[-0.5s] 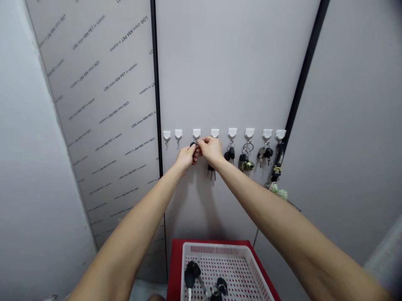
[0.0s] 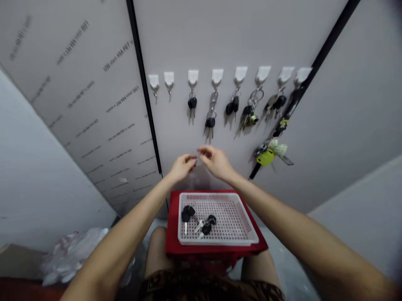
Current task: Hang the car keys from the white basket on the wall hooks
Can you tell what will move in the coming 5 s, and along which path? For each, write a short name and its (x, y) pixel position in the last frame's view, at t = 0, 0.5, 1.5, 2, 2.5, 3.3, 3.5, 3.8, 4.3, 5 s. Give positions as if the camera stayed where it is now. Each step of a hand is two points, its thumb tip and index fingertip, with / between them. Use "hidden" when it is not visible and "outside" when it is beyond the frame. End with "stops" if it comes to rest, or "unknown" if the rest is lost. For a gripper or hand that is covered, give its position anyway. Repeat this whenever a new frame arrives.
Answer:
bunch of black and silver keys: (206, 226) (209, 227) (168, 113) stops
large black car keys: (187, 215) (187, 215) (187, 215) (187, 215) (185, 216) (186, 224) (187, 224) (186, 225) (188, 198) (150, 116)
left hand: (196, 161)/(198, 160) (202, 218)/(204, 213) (170, 114)/(171, 119) (169, 128)/(171, 128) (183, 201)/(187, 198) (181, 204)/(186, 200) (181, 204)/(187, 201) (181, 204)/(186, 201) (193, 204)/(195, 193) (155, 113)/(161, 119)
right hand: (202, 157)/(197, 152) (214, 219)/(211, 221) (174, 101)/(172, 97) (177, 113)/(174, 101) (193, 209)/(185, 205) (192, 211)/(193, 213) (191, 216)/(190, 218) (192, 219)/(188, 221) (194, 197)/(193, 197) (158, 109)/(155, 107)

